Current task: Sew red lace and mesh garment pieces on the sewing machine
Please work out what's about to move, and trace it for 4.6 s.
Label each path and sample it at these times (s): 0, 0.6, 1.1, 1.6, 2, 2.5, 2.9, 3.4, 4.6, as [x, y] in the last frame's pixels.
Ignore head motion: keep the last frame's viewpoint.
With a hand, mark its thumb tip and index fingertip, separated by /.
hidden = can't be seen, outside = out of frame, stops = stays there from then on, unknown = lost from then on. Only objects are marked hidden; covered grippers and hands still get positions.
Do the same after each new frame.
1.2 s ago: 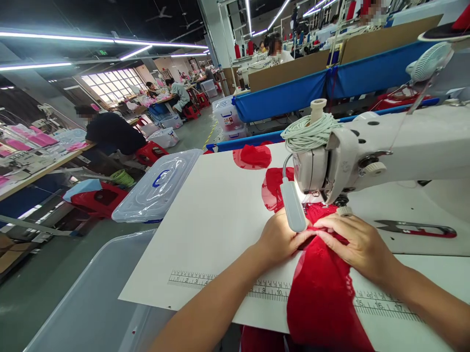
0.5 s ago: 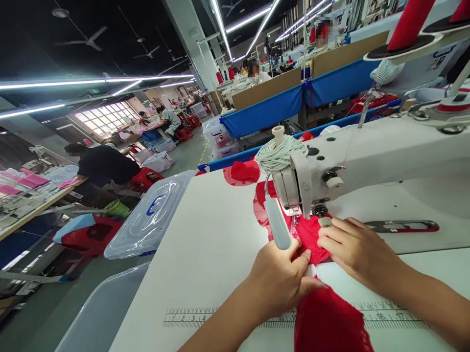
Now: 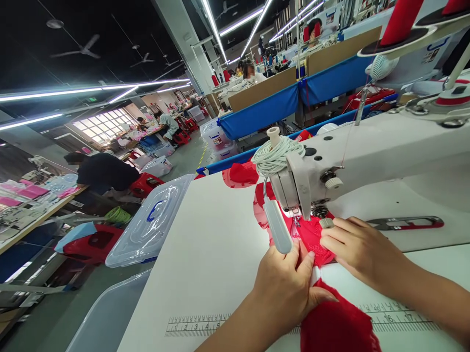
red lace and mesh piece: [310, 238] [309, 236] [308, 234] [305, 229] [304, 227] [302, 226] [300, 223] [298, 220] [282, 212]
red lace and mesh piece: [336, 323] [336, 323] [336, 323] [336, 323] [337, 316] [334, 313] [332, 312] [330, 308] [329, 306]
left hand: [345, 302]/[309, 255] [338, 286]/[308, 249] [329, 279]/[305, 248] [328, 274]/[303, 243] [334, 287]/[305, 243] [340, 287]/[306, 243] [333, 280]/[301, 237] [332, 279]/[301, 232] [335, 277]/[303, 234]
right hand: [343, 245]/[333, 257] [340, 238]/[331, 252] [338, 237]/[332, 250] [331, 231]/[328, 245] [334, 250]/[313, 254] [332, 251]/[313, 255] [331, 247]/[312, 250] [332, 245]/[309, 247] [328, 244]/[307, 242]

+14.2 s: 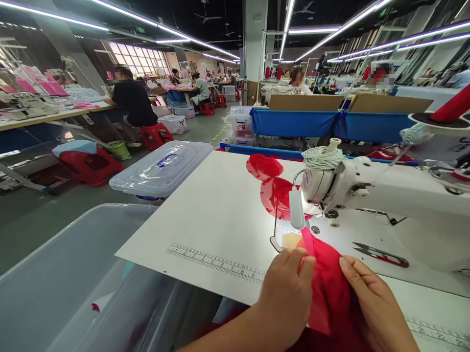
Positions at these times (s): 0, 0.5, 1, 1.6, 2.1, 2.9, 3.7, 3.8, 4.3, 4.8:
red lace and mesh piece: [327, 286] [322, 286] [315, 274] [317, 274] [317, 265] [309, 288] [316, 289] [322, 290] [322, 294] [316, 286]
left hand: [304, 276]/[316, 264] [328, 271]/[332, 283] [319, 259]/[295, 280] [305, 240]/[304, 245] [294, 241]/[285, 258] [322, 260]/[299, 264] [299, 267]/[307, 273] [306, 275]/[299, 271] [301, 276]/[302, 269] [288, 258]/[301, 257]
right hand: [337, 259]/[331, 263] [332, 267]/[328, 258] [315, 287]/[317, 271] [335, 250]/[316, 246] [331, 256]/[320, 247] [318, 284]/[310, 285] [338, 281]/[327, 268] [347, 279]/[335, 269] [314, 251]/[302, 246] [319, 250]/[303, 243]

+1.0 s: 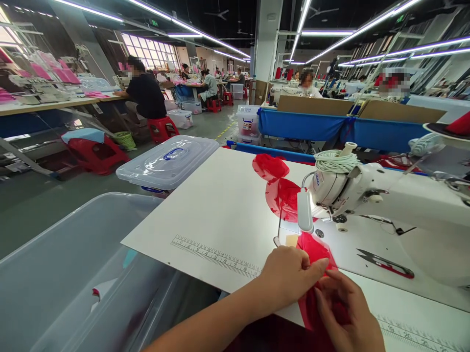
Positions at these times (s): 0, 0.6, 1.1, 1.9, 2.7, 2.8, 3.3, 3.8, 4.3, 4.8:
red lace and mesh piece: [319, 276] [323, 276] [322, 267] [313, 289] [319, 291] [325, 292] [325, 296] [320, 287] stops
left hand: [324, 261]/[299, 280] [312, 241]/[311, 246] [301, 241]/[290, 257] [327, 263]/[304, 265] [303, 267]/[311, 274] [310, 276]/[304, 272] [305, 277]/[306, 269] [294, 258]/[307, 257] [298, 241]/[297, 242] [308, 259]/[302, 239]
right hand: [320, 288]/[321, 272] [342, 253]/[321, 248] [337, 259]/[324, 250] [323, 285]/[313, 286] [341, 285]/[330, 271] [350, 283]/[338, 272] [319, 253]/[306, 247] [323, 253]/[307, 245] [321, 255]/[308, 252] [325, 254]/[312, 252]

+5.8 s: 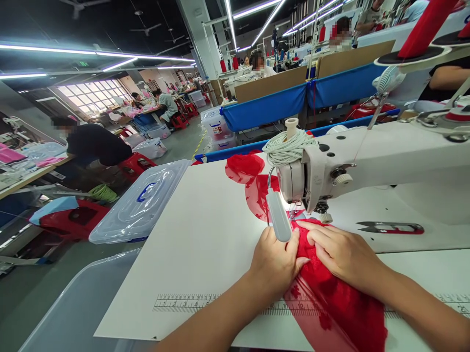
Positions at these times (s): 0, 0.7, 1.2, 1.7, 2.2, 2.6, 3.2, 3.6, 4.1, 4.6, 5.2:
red lace and mesh piece: [333, 289] [333, 287] [332, 283] [332, 283] [333, 284] [334, 285] [327, 278] [330, 279] [330, 278] [326, 272] [327, 273]
left hand: [308, 258]/[297, 232] [316, 268]/[297, 230] [320, 282]/[300, 251] [319, 282]/[303, 244] [318, 287]/[306, 243] [317, 285]/[304, 241] [314, 273]/[301, 233] [317, 272]/[300, 243] [317, 288]/[301, 241] [315, 282]/[299, 234] [317, 268]/[301, 241]
right hand: [323, 242]/[317, 250] [321, 240]/[313, 247] [320, 243]/[306, 237] [331, 248]/[319, 254] [336, 246]/[324, 255] [334, 245]/[320, 252] [328, 239]/[309, 235] [338, 251]/[312, 251] [337, 249]/[310, 247] [332, 240]/[308, 239] [330, 247]/[308, 249]

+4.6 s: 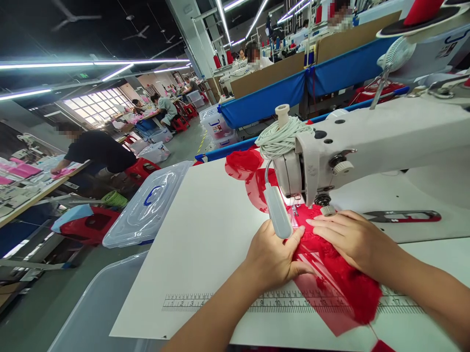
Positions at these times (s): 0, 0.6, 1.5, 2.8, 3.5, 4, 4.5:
red lace and mesh piece: [332, 267] [334, 268] [330, 264] [327, 260] stops
left hand: [319, 279]/[302, 228] [321, 264]/[305, 236] [325, 283]/[303, 230] [329, 286]/[304, 234] [329, 284]/[306, 236] [327, 284]/[308, 235] [324, 279]/[307, 235]
right hand: [337, 233]/[312, 233] [335, 240]/[312, 244] [329, 234]/[314, 235] [340, 234]/[316, 239] [324, 220]/[346, 226] [346, 227]/[328, 226] [339, 241]/[316, 239]

